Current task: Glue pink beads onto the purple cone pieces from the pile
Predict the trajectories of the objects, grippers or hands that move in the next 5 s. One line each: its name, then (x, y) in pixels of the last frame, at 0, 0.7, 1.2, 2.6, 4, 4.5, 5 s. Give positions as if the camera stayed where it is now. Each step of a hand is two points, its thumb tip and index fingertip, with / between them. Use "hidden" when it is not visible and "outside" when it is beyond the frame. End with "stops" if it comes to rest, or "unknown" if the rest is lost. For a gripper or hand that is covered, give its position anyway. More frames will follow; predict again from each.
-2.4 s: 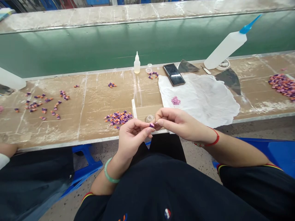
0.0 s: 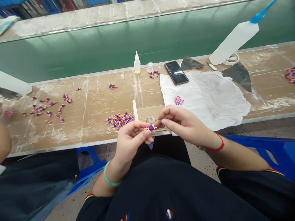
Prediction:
purple and orange cone piece: hidden hidden hidden (147, 114) (170, 116) (169, 120) (165, 126)
left hand: (153, 131)/(150, 127) (127, 119)/(129, 119) (108, 90)/(111, 90) (148, 113)/(145, 115) (175, 120)/(172, 122) (168, 121)/(167, 126) (167, 127)/(162, 132)
right hand: (159, 123)/(161, 123) (177, 104)/(178, 106) (186, 103)/(185, 107) (177, 107)/(176, 109) (174, 116)/(173, 118) (173, 118)/(174, 122) (172, 127)/(175, 131)

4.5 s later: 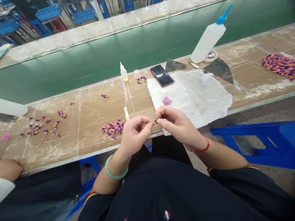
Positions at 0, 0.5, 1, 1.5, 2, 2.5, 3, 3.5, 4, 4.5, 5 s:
purple and orange cone piece: (153, 123) (151, 129) (135, 129) (124, 136) (123, 136) (129, 138) (132, 138) (126, 138) (125, 138) (131, 143) (133, 143)
tiny pink bead: hidden hidden hidden hidden hidden (134, 135) (136, 136) (136, 138) (135, 139) stops
left hand: (152, 124)/(152, 129) (153, 130)/(150, 135) (139, 128)/(135, 131) (126, 137)/(124, 137) (124, 139)/(123, 137) (130, 141)/(130, 139) (134, 142)/(131, 139) (126, 140)/(124, 139) (126, 140)/(124, 138) (134, 147)/(129, 144) (137, 146)/(132, 144)
right hand: (157, 121)/(158, 124) (157, 129)/(160, 132) (148, 127)/(151, 131) (146, 125)/(149, 126) (142, 125)/(147, 128) (133, 136)/(137, 139) (137, 135)/(140, 140) (151, 123)/(153, 125) (147, 123)/(149, 125) (138, 138)/(141, 144) (141, 139)/(142, 145)

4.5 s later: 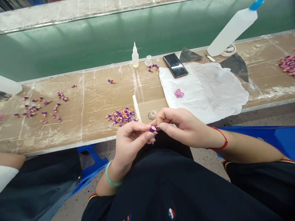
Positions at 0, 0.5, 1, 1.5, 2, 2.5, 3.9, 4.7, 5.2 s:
dark triangular sheet with white backing: (236, 65) (236, 65) (236, 65) (236, 65) (236, 65) (236, 65) (273, 47) (287, 181) hidden
purple and orange cone piece: (152, 130) (155, 129) (158, 129) (158, 128) (159, 128) (155, 125) hidden (272, 159) (289, 174)
tiny pink bead: (154, 128) (157, 128) (158, 128) (159, 127) (159, 127) (156, 125) hidden (272, 156) hidden
left hand: (156, 134)/(150, 131) (159, 133)/(154, 130) (162, 133)/(157, 130) (163, 133)/(157, 130) (163, 131)/(154, 130) (165, 129)/(150, 129) unknown
right hand: (159, 125)/(162, 131) (161, 127)/(162, 133) (164, 127)/(166, 134) (165, 126)/(165, 132) (164, 126)/(166, 132) (169, 122)/(164, 128) (273, 48)/(271, 51) (262, 152)/(277, 164) (272, 163)/(290, 174)

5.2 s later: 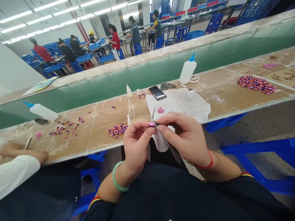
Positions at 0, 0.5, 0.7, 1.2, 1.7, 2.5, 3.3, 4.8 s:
dark triangular sheet with white backing: (162, 141) (165, 148) (165, 148) (168, 152) (167, 156) (173, 158) (178, 150) (181, 160)
purple and orange cone piece: (152, 125) (154, 127) (154, 127) (155, 126) (156, 128) (158, 132) (159, 127) (162, 131)
tiny pink bead: (152, 123) (155, 125) (154, 126) (155, 126) (157, 127) (158, 131) (160, 126) (162, 131)
left hand: (155, 128)/(150, 127) (158, 129)/(153, 129) (158, 129)/(153, 130) (157, 129)/(155, 129) (157, 131)/(155, 132) (159, 136)/(154, 134) (160, 129)/(155, 128) (163, 134)/(160, 134)
right hand: (158, 126)/(156, 126) (158, 129)/(161, 126) (157, 128)/(158, 127) (158, 129)/(158, 126) (155, 133)/(159, 129) (158, 134)/(162, 132) (162, 131)/(163, 130) (164, 133)/(168, 135)

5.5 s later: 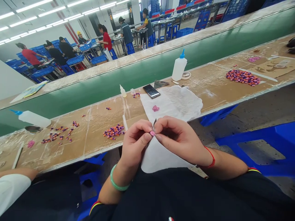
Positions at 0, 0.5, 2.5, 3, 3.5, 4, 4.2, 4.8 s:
dark triangular sheet with white backing: (159, 157) (155, 161) (200, 89) stops
purple and orange cone piece: (152, 133) (153, 135) (139, 116) (134, 114) (134, 116) (132, 116) (132, 115) (127, 113)
tiny pink bead: (153, 133) (153, 134) hidden (135, 114) (135, 115) (133, 115) (133, 115) (128, 112)
left hand: (154, 133)/(151, 136) (155, 135)/(153, 137) (138, 114)/(136, 117) (134, 116)/(133, 116) (135, 118)/(134, 117) (134, 116)/(132, 118) (133, 116)/(131, 117) (128, 111)/(126, 118)

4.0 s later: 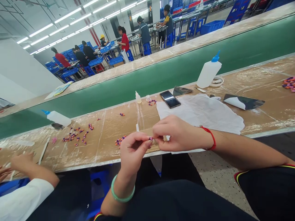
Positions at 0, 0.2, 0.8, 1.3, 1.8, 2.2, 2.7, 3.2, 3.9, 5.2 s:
purple and orange cone piece: (151, 139) (150, 137) (144, 133) hidden hidden hidden hidden hidden hidden hidden
purple and orange cone piece: hidden hidden hidden hidden hidden (128, 122) (128, 124) (128, 124) (155, 138) (154, 145)
tiny pink bead: (152, 138) (151, 137) (145, 132) hidden hidden hidden hidden hidden hidden hidden
left hand: (153, 141)/(150, 142) (152, 138)/(148, 139) (145, 133)/(142, 137) (123, 124)/(124, 123) (127, 120)/(129, 120) (130, 124)/(127, 124) (129, 126)/(126, 125) (129, 123)/(127, 122) (154, 134)/(151, 140) (153, 145)/(152, 149)
right hand: (160, 139)/(168, 141) (157, 137)/(165, 139) (155, 128)/(155, 133) (172, 122)/(175, 129) (188, 120)/(190, 125) (183, 125)/(182, 126) (183, 123)/(181, 125) (183, 125)/(183, 128) (164, 130)/(165, 134) (158, 145)/(159, 148)

